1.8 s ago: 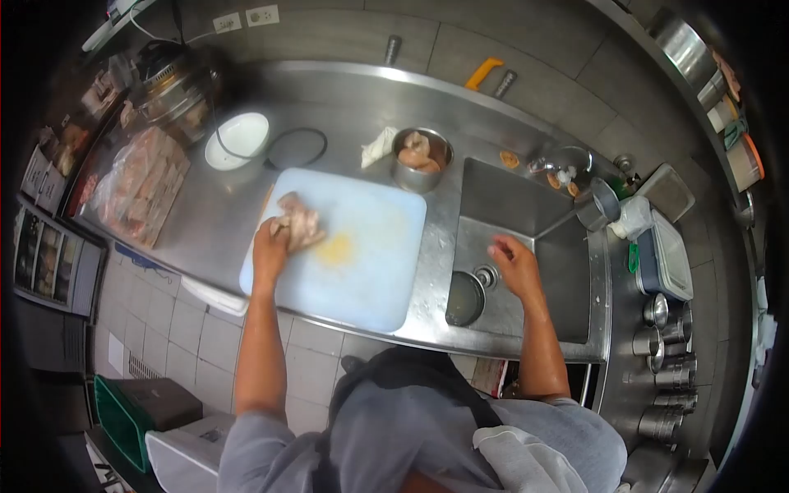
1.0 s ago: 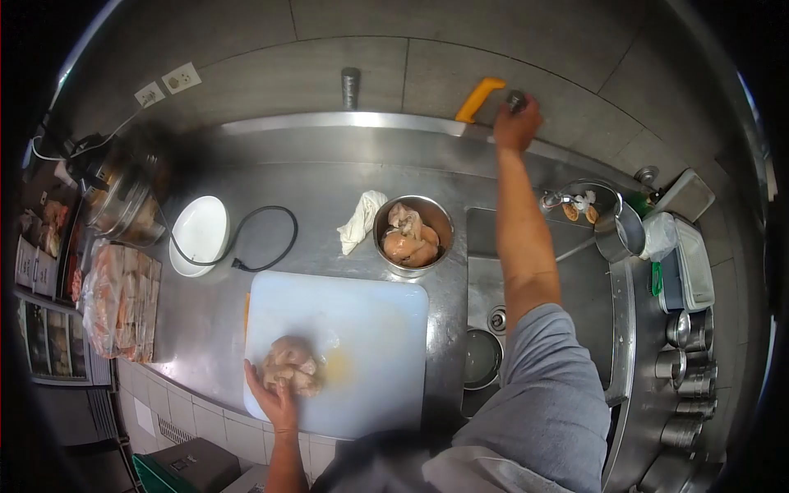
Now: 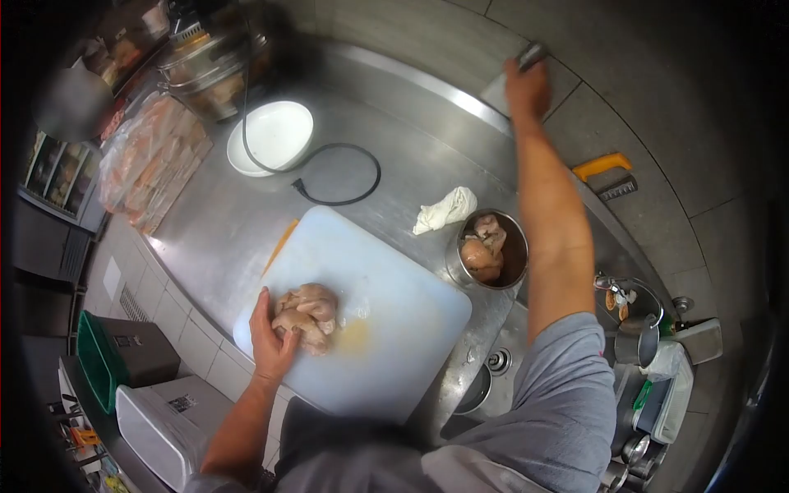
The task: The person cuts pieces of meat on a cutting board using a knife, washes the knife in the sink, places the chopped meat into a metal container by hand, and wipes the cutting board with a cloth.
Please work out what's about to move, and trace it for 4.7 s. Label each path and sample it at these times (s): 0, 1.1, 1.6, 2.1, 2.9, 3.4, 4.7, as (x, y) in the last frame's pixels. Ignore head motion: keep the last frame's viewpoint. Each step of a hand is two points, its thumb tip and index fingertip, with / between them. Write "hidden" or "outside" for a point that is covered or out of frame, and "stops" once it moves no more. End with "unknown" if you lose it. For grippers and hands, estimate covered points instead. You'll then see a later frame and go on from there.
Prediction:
steel cleaver with metal handle: (504, 85) (530, 286) (555, 86) (515, 100) (514, 100) hidden hidden
long kitchen knife: (615, 190) (615, 190) (615, 190) (615, 190) (639, 154) (600, 313) (405, 381)
flat piece of raw chicken: (303, 330) (302, 334) (302, 333) (308, 332) (306, 330) (304, 327) (372, 363)
left hand: (295, 328)/(264, 293) (287, 334)/(284, 307) (285, 328)/(279, 302) (290, 327)/(283, 300) (292, 327)/(283, 299) (275, 322)/(276, 308) (358, 361)/(354, 339)
right hand: (507, 60)/(527, 67) (615, 298)/(619, 306) (558, 50)/(577, 70) (516, 93)/(529, 99) (647, 158)/(644, 149) (549, 354)/(555, 348) (418, 433)/(430, 426)

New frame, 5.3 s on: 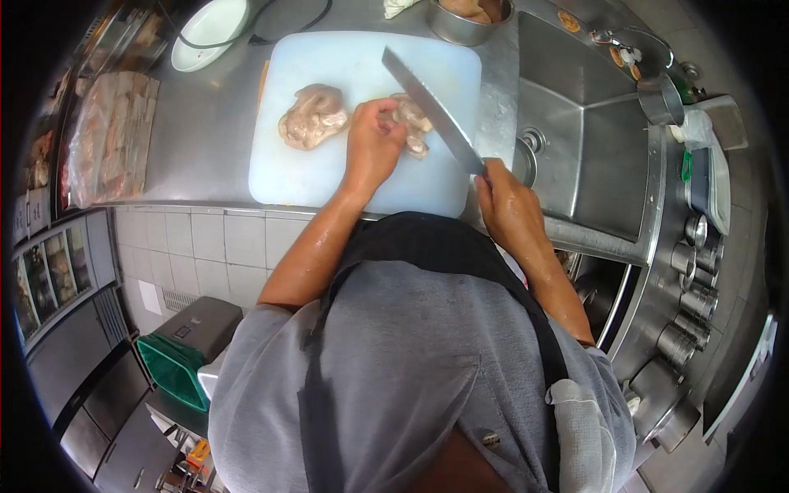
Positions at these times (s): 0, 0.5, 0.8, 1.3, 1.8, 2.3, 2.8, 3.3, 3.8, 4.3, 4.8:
long kitchen knife: (440, 120) (408, 113) (449, 151) (426, 124) (441, 145) (421, 138) (486, 178) (455, 150) (436, 144) (428, 147) (445, 144)
flat piece of raw chicken: (411, 123) (404, 127) (405, 134) (401, 137) (402, 129) (400, 123) (410, 113) (407, 119) (399, 124) (407, 120) (410, 115)
left hand: (403, 124)/(396, 104) (394, 133)/(387, 115) (395, 156)/(384, 138) (404, 165)/(395, 146) (408, 146)/(395, 127) (395, 153)/(387, 138) (397, 126)/(393, 112) (401, 125)/(395, 119) (393, 138)/(387, 129) (391, 142)/(385, 140) (402, 132)/(397, 112)
right hand: (480, 180)/(489, 173) (455, 156)/(454, 150) (493, 194)/(492, 187) (466, 163)/(459, 152) (495, 202)/(493, 187) (464, 180)/(457, 169) (522, 232)/(523, 214) (498, 205)/(499, 194) (489, 200)/(488, 188) (475, 194)/(467, 180) (483, 195)/(480, 183)

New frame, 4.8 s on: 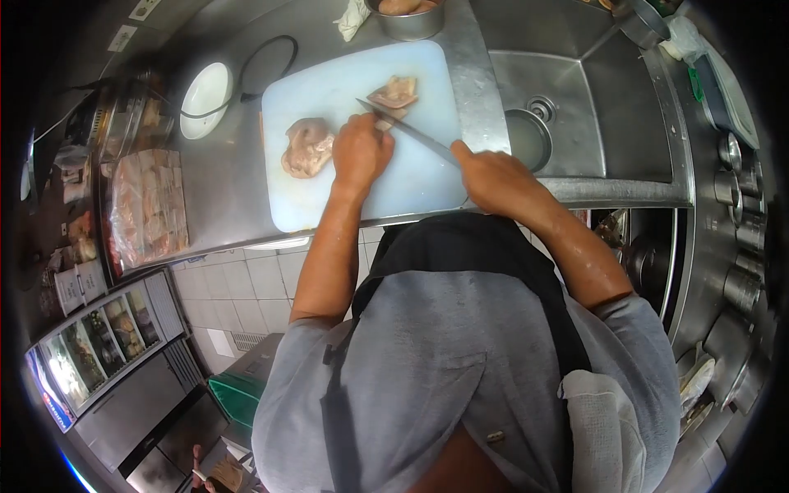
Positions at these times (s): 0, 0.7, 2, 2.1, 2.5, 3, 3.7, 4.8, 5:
long kitchen knife: (417, 134) (420, 136) (404, 161) (419, 145) (411, 125) (393, 160) (451, 148) (401, 172) (388, 172)
flat piece of raw chicken: (387, 120) (373, 133) (344, 63) (363, 106) (373, 146) (377, 152) (390, 140) (369, 164) (373, 161)
left hand: (386, 137)/(375, 121) (363, 155)/(364, 142) (330, 93)/(331, 75) (346, 132)/(352, 117) (360, 166)/(363, 151) (365, 178)/(365, 172) (388, 152)/(382, 141) (368, 182)/(359, 173) (366, 185)/(360, 177)
right hand: (471, 170)/(466, 161) (477, 172)/(477, 156) (454, 178)/(452, 166) (461, 165)/(458, 153) (468, 158)/(469, 143) (458, 186)/(448, 173) (519, 188)/(511, 174) (469, 194)/(460, 183) (451, 194)/(441, 183)

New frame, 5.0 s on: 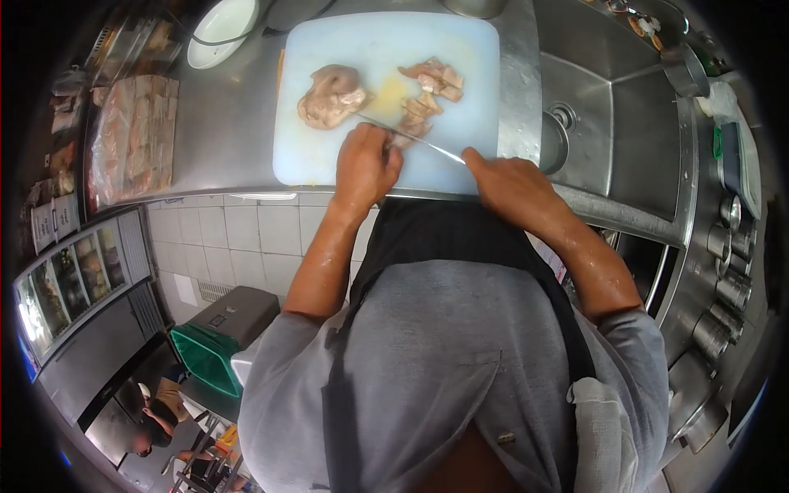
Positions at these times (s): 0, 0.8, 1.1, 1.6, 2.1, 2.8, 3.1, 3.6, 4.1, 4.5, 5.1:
long kitchen knife: (423, 143) (418, 165) (429, 132) (380, 108) (311, 115) (367, 120) (359, 132) (390, 140) (375, 146) (332, 143) (382, 146)
flat piece of raw chicken: (411, 127) (422, 92) stops
rounded piece of raw chicken: (332, 97) (335, 96) (331, 78) (314, 101) (310, 98) (320, 95) (318, 92) (323, 94) stops
left hand: (391, 150)/(387, 140) (331, 80)/(328, 50) (314, 59)/(306, 58) (297, 110)/(277, 104) (303, 138)/(288, 135) (332, 146)/(319, 136) (343, 141)/(331, 134) (340, 152)/(331, 142) (343, 152)/(334, 145) (334, 155)/(325, 147) (347, 153)/(343, 144)
right hand: (485, 182)/(476, 167) (480, 191)/(475, 175) (483, 168)/(483, 154) (444, 151)/(440, 131) (363, 136)/(353, 124) (434, 154)/(425, 134) (434, 159)/(422, 145) (451, 163)/(444, 149) (451, 171)/(443, 158) (402, 158)/(387, 149) (453, 172)/(446, 157)

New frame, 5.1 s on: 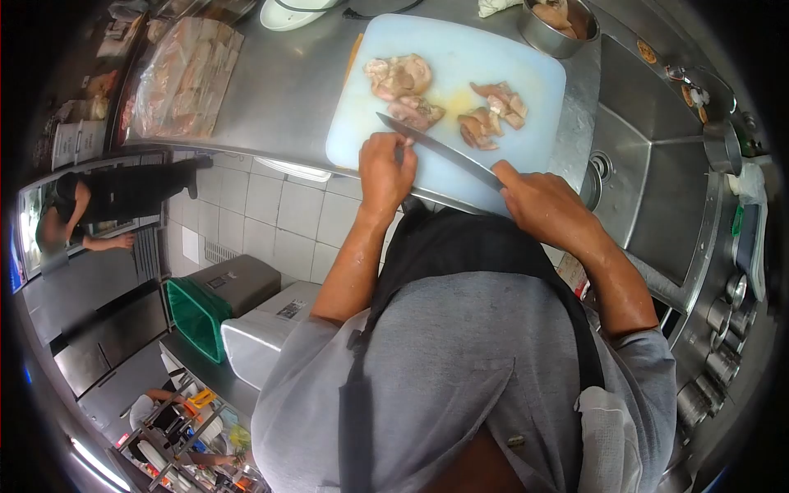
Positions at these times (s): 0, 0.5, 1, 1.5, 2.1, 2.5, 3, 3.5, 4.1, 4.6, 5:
long kitchen knife: (449, 153) (465, 150) (452, 175) (472, 135) (436, 140) (419, 146) (520, 112) (423, 162) (473, 131) (457, 136) (451, 143)
left hand: (407, 150)/(405, 141) (403, 140)/(399, 124) (358, 104)/(351, 102) (408, 137)/(401, 127) (397, 143)/(391, 135) (388, 145)/(384, 138) (439, 107)/(441, 96) (409, 58)/(404, 37) (425, 144)/(425, 126) (418, 140)/(422, 125) (412, 143)/(411, 131)
right hand: (508, 194)/(505, 179) (524, 195)/(520, 180) (515, 210)/(509, 197) (522, 180)/(520, 163) (500, 179)/(485, 161) (487, 183)/(477, 171) (559, 175)/(562, 157) (483, 192)/(473, 183) (517, 168)/(516, 156) (519, 175)/(506, 160) (510, 181)/(503, 169)

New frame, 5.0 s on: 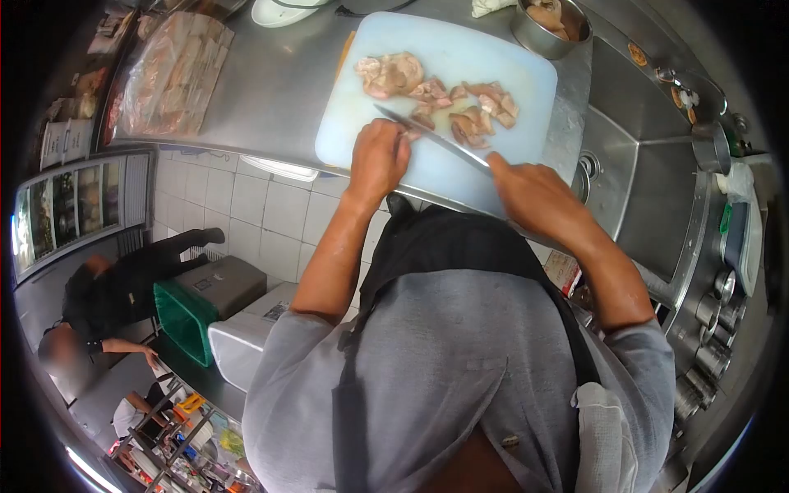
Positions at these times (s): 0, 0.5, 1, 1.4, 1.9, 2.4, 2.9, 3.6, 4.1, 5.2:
long kitchen knife: (444, 142) (493, 122) (548, 138) (441, 154) (466, 134) (395, 91) (470, 147) (377, 99) (513, 156) (421, 110)
rounded piece of raw chicken: (390, 74) (390, 74) (404, 77) (377, 91) (387, 105) (394, 110) (389, 106) (386, 115) (403, 107) (402, 118)
left hand: (403, 142)/(402, 129) (408, 122)/(408, 104) (422, 64)/(423, 34) (354, 89)/(349, 67) (385, 128)/(372, 116) (390, 108)/(382, 93) (386, 111)/(376, 96) (379, 117)/(376, 108) (406, 114)/(418, 78) (398, 117)/(390, 95)
right hand: (503, 179)/(495, 167) (538, 179)/(538, 167) (573, 196)/(577, 181) (492, 186)/(490, 174) (511, 181)/(514, 167) (451, 117)/(439, 105) (523, 191)/(515, 175) (418, 121)/(410, 110) (552, 212)/(555, 199) (475, 157)/(468, 144)

